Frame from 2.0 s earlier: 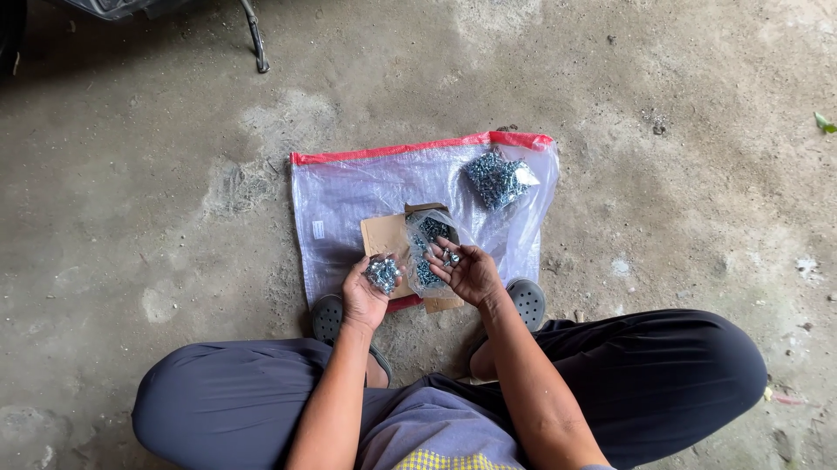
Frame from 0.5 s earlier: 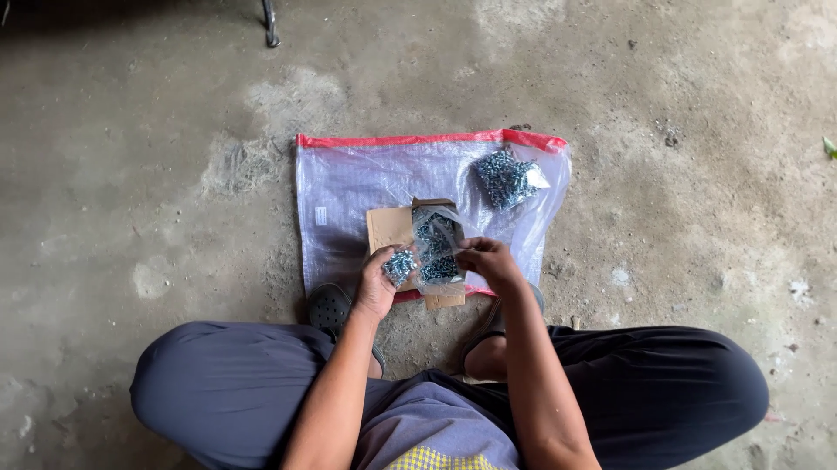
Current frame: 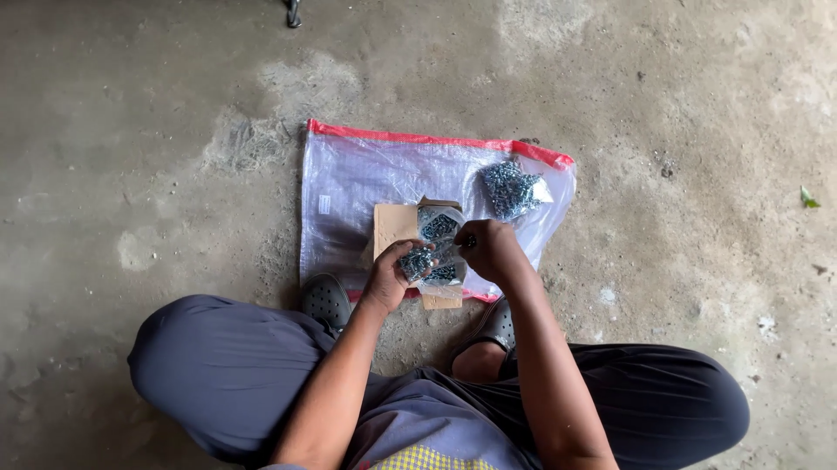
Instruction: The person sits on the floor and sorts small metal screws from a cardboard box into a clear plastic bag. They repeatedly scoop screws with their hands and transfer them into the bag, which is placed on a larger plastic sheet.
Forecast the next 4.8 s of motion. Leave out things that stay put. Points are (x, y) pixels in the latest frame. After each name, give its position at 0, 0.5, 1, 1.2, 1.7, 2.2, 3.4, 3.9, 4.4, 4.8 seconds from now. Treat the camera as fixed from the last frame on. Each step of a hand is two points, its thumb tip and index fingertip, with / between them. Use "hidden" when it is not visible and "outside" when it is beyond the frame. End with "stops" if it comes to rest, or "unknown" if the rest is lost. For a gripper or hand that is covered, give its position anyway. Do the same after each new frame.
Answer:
small clear plastic bag for screws: (418, 262) (414, 259) (409, 258) (408, 258) (401, 255) (393, 259) (393, 261) (396, 260) (399, 261) (409, 262)
handful of small metal screws: hidden hidden hidden hidden hidden (456, 260) (453, 255) (454, 255) (458, 253) (467, 245)
left hand: (411, 243)/(421, 241) (402, 240)/(415, 239) (397, 236)/(407, 239) (392, 230)/(405, 236) (381, 231)/(397, 235) (373, 234)/(393, 238) (373, 236)/(391, 242) (375, 235)/(393, 241) (380, 235)/(397, 240) (394, 236)/(410, 241)
right hand: (463, 251)/(456, 243) (444, 249)/(437, 228) (425, 246)/(430, 230) (426, 262)/(422, 248) (434, 254)/(436, 260) (465, 257)/(452, 244) (462, 260)/(448, 234) (463, 262)/(446, 235) (466, 251)/(454, 240) (461, 245)/(453, 240)

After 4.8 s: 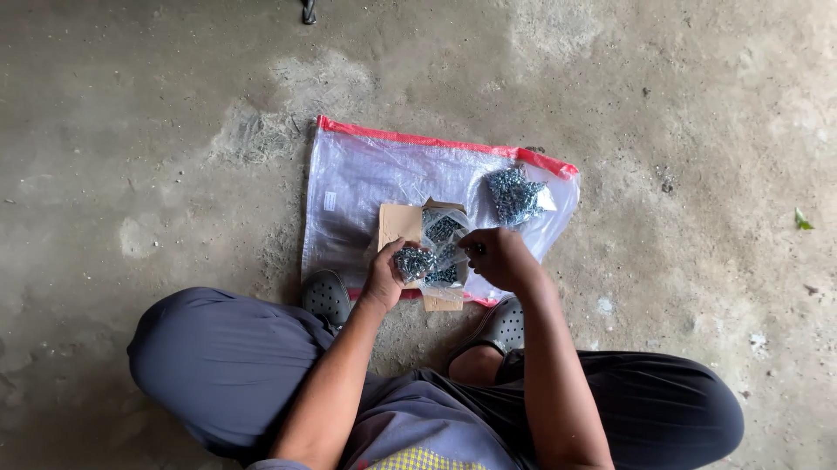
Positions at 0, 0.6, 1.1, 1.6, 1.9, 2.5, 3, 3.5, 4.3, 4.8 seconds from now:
small clear plastic bag for screws: (416, 262) (419, 265) (414, 263) (410, 263) (409, 258) (398, 257) (391, 263) (395, 261) (401, 260) (413, 263)
handful of small metal screws: hidden hidden hidden hidden hidden (459, 265) (461, 264) (461, 267) (470, 258) (467, 247)
left hand: (401, 236)/(417, 242) (405, 238)/(423, 243) (395, 234)/(415, 242) (395, 225)/(409, 240) (384, 219)/(405, 235) (377, 221)/(399, 234) (374, 227)/(396, 241) (378, 228)/(397, 240) (382, 231)/(400, 242) (400, 234)/(416, 245)
right hand: (469, 248)/(461, 243) (452, 262)/(434, 244) (473, 225)/(466, 206) (428, 274)/(432, 262) (428, 268)/(432, 266) (473, 255)/(457, 254) (478, 258)/(447, 241) (475, 253)/(448, 239) (474, 258)/(456, 234) (463, 249)/(458, 248)

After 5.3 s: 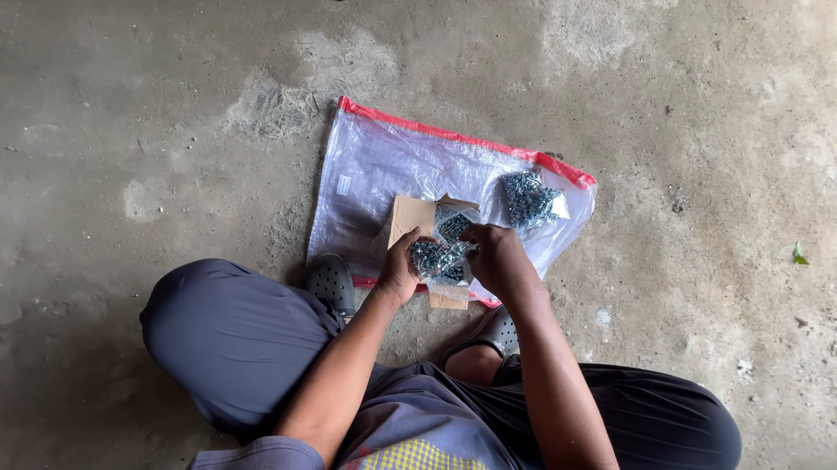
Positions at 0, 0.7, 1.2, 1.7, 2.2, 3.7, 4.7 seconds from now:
small clear plastic bag for screws: (434, 258) (434, 253) (435, 239) (435, 232) (437, 232) (425, 250) (427, 248)
left hand: (418, 227)/(434, 238) (419, 225)/(437, 235) (437, 237)/(439, 215) (439, 239)/(438, 214) (441, 232)/(437, 212) (408, 232)/(420, 224) (411, 232)/(424, 222)
right hand: (474, 250)/(463, 239) (478, 240)/(481, 242) (456, 249)/(460, 247) (435, 273)/(440, 257) (437, 265)/(442, 264) (489, 248)/(465, 238) (486, 251)/(466, 235)

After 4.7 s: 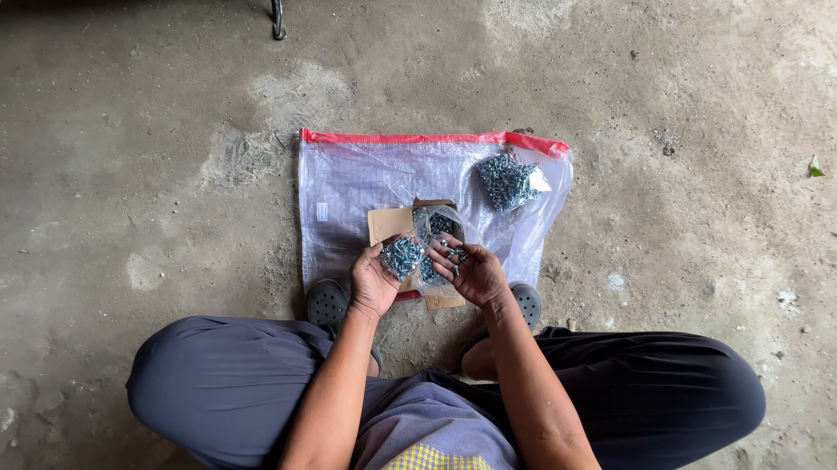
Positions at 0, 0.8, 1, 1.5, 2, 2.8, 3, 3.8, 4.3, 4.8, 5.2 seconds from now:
small clear plastic bag for screws: (402, 256) (397, 257) (393, 258) (394, 261) (400, 265) (430, 260) (434, 257) (434, 256) (425, 255) (416, 246) (406, 249)
left hand: (381, 244)/(393, 231) (378, 244)/(389, 231) (374, 247)/(384, 234) (374, 248)/(384, 237) (393, 249)/(396, 240) (428, 257)/(423, 248) (432, 254)/(427, 246) (422, 232)/(426, 236) (409, 228)/(418, 231) (435, 287)/(413, 219) (413, 271)/(410, 245)
right hand: (463, 244)/(441, 234) (448, 256)/(437, 248) (434, 258)/(435, 257) (438, 279)/(435, 278) (446, 254)/(446, 253) (451, 245)/(440, 245) (448, 246)/(441, 255) (458, 255)/(457, 257) (447, 247)/(452, 251) (419, 247)/(435, 243) (399, 258)/(413, 239)

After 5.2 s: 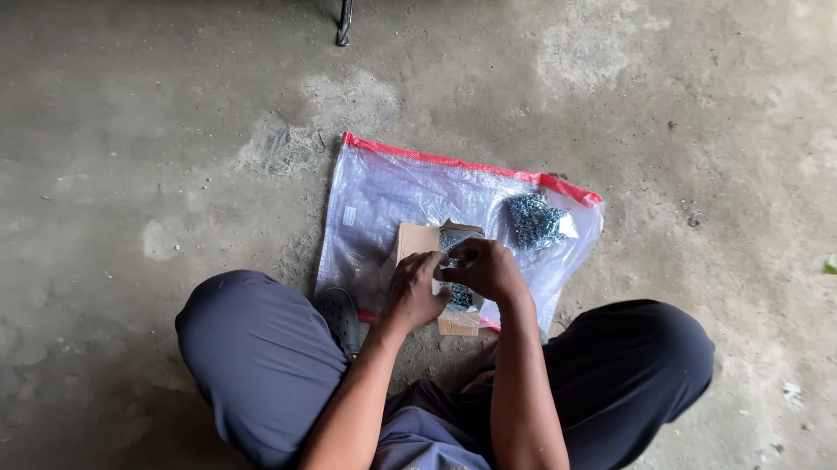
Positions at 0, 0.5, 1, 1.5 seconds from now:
small clear plastic bag for screws: (445, 268) (421, 255) (425, 246) (417, 254)
left hand: (446, 291)/(449, 264) (416, 269)/(411, 251) (426, 263)/(419, 245) (410, 268)/(406, 250)
right hand: (438, 275)/(452, 259) (442, 296)/(445, 262) (445, 297)/(447, 273) (411, 385)/(421, 363)

